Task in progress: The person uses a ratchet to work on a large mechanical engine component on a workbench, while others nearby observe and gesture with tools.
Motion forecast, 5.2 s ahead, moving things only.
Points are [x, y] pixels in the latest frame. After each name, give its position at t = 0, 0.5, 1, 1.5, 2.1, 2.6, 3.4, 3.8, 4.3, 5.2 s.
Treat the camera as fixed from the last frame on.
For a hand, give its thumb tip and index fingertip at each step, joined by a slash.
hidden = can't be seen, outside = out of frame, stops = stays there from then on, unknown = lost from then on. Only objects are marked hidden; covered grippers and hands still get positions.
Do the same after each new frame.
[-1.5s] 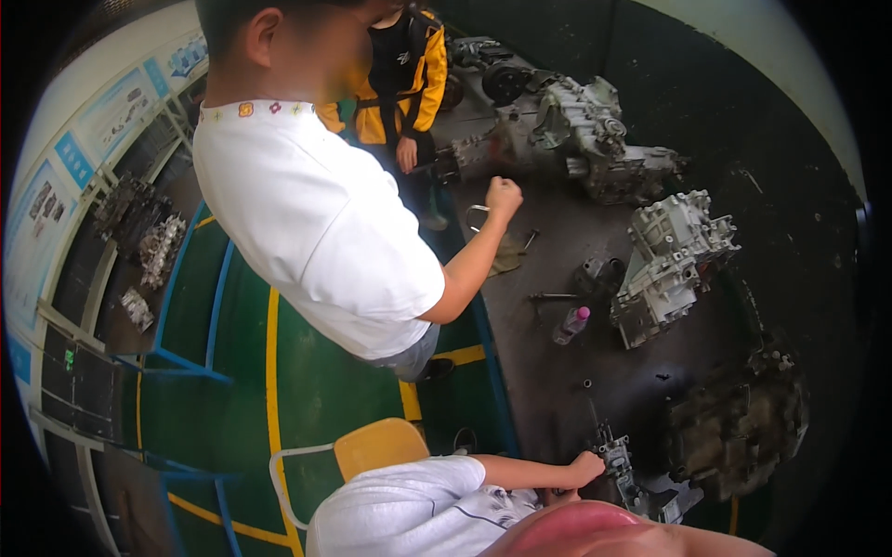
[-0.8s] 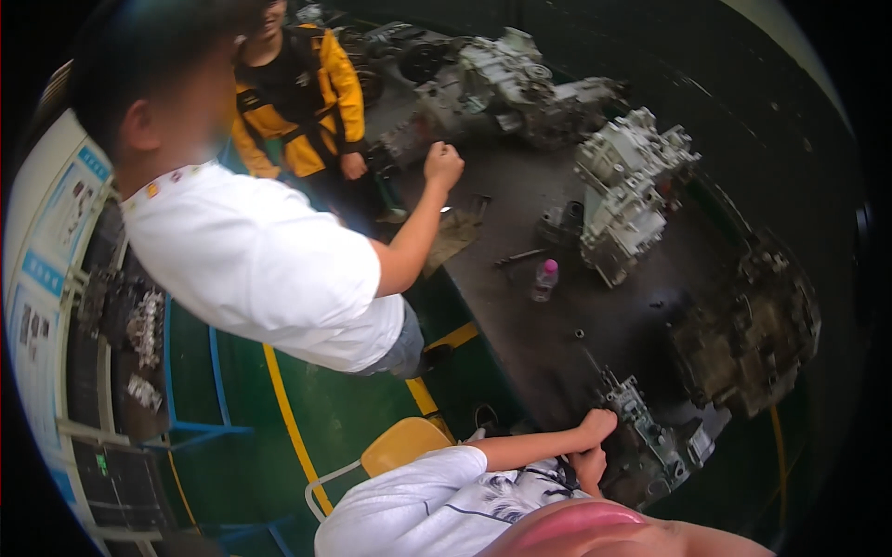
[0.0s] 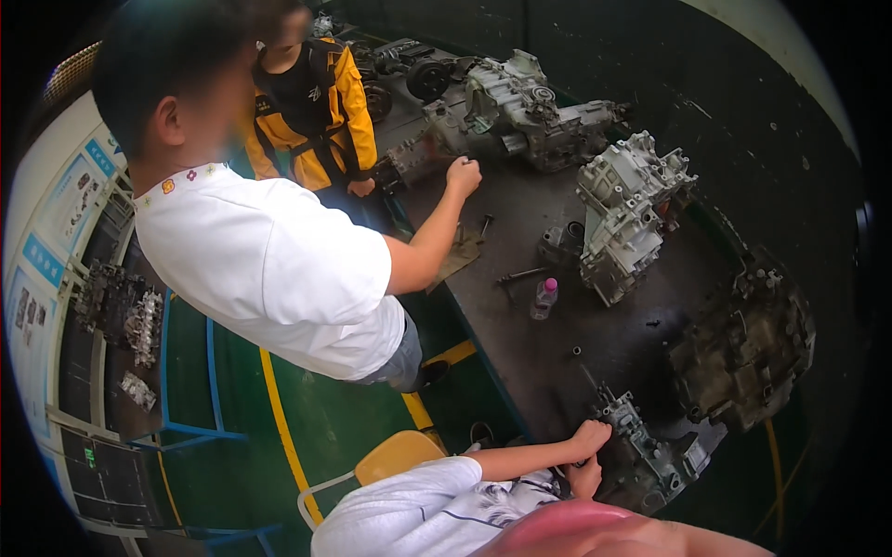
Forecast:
chrome ratchet wrench: [578, 462] [579, 462] [581, 459] [580, 459] [578, 460] [580, 459] [565, 444] [502, 484] [526, 470] [544, 453]
metal extension bar with socket: hidden hidden hidden hidden hidden hidden hidden [457, 462] [478, 462] [411, 423]
left hand: [602, 434]/[600, 434] [603, 437]/[601, 437] [602, 436]/[600, 436] [601, 444]/[603, 439] [597, 441]/[599, 437] [573, 421]/[561, 425] [413, 483]/[413, 487] [449, 435]/[464, 441] [450, 439]/[452, 448] [386, 391]/[384, 416]
right hand: [564, 459]/[588, 450] [565, 458]/[588, 450] [569, 457]/[589, 449] [569, 456]/[588, 450] [569, 460]/[588, 457] [573, 461]/[585, 460] [562, 443]/[558, 441] [503, 481]/[490, 472] [534, 457]/[518, 479] [563, 443]/[538, 465]

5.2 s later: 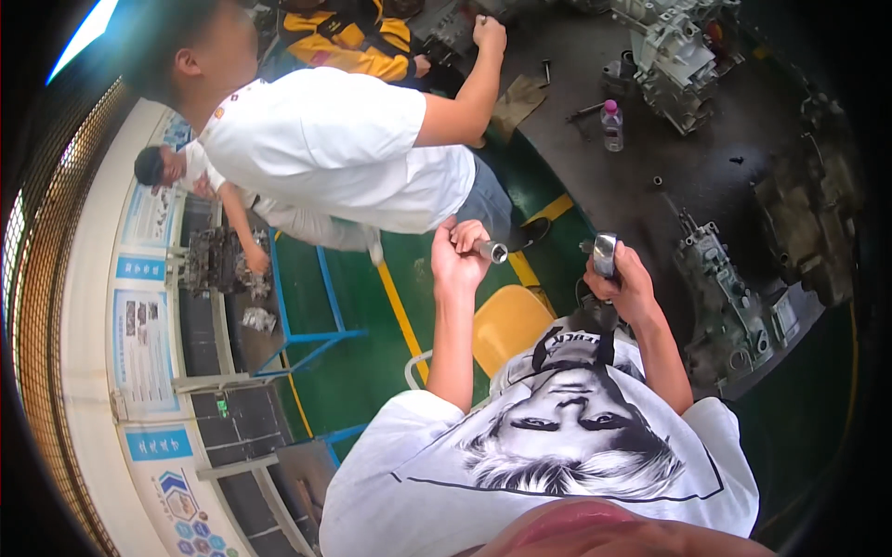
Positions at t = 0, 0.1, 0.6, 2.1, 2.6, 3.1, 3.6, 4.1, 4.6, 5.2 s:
chrome ratchet wrench: [604, 259] [602, 261] [572, 262] [586, 288] [616, 292] [674, 311] [652, 247] [614, 158] [474, 83] [590, 113]
metal extension bar with socket: [478, 245] [488, 239] [516, 234] [506, 255] [558, 248] [635, 243] [640, 195] [615, 130] [577, 66] [623, 77]
left hand: [450, 215]/[450, 240] [455, 203]/[456, 232] [482, 184]/[484, 223] [463, 213]/[463, 247] [525, 193]/[518, 229] [638, 187]/[617, 222] [650, 146]/[628, 162] [615, 110]/[634, 127] [603, 134]/[602, 140] [588, 133]/[589, 137]
right hand: [621, 245]/[600, 276] [618, 242]/[590, 277] [593, 249]/[562, 285] [598, 289]/[582, 302] [631, 287]/[601, 294] [691, 313]/[655, 307] [657, 246]/[644, 254] [562, 187]/[616, 155] [589, 123]/[616, 131] [540, 179]/[599, 118]

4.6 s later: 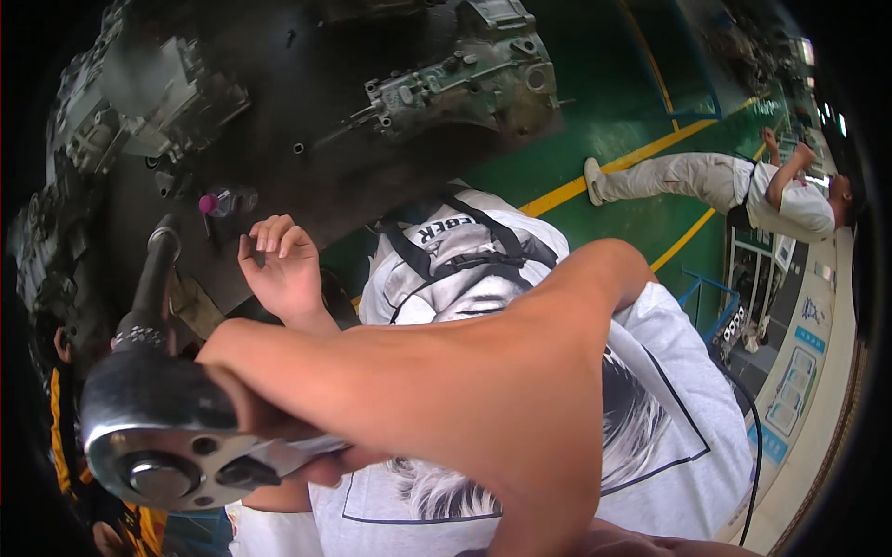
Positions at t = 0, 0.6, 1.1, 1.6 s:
chrome ratchet wrench: [202, 439] [254, 357] [383, 212] [343, 231]
metal extension bar with socket: [155, 276] [170, 262] [364, 227] [341, 243]
left hand: [246, 240]/[254, 242] [242, 255]/[248, 256] [377, 226]/[354, 204] [350, 238]/[346, 251]
right hand: [234, 265]/[244, 224] [428, 483]/[274, 363] [387, 235]/[389, 228] [333, 220]/[365, 238]

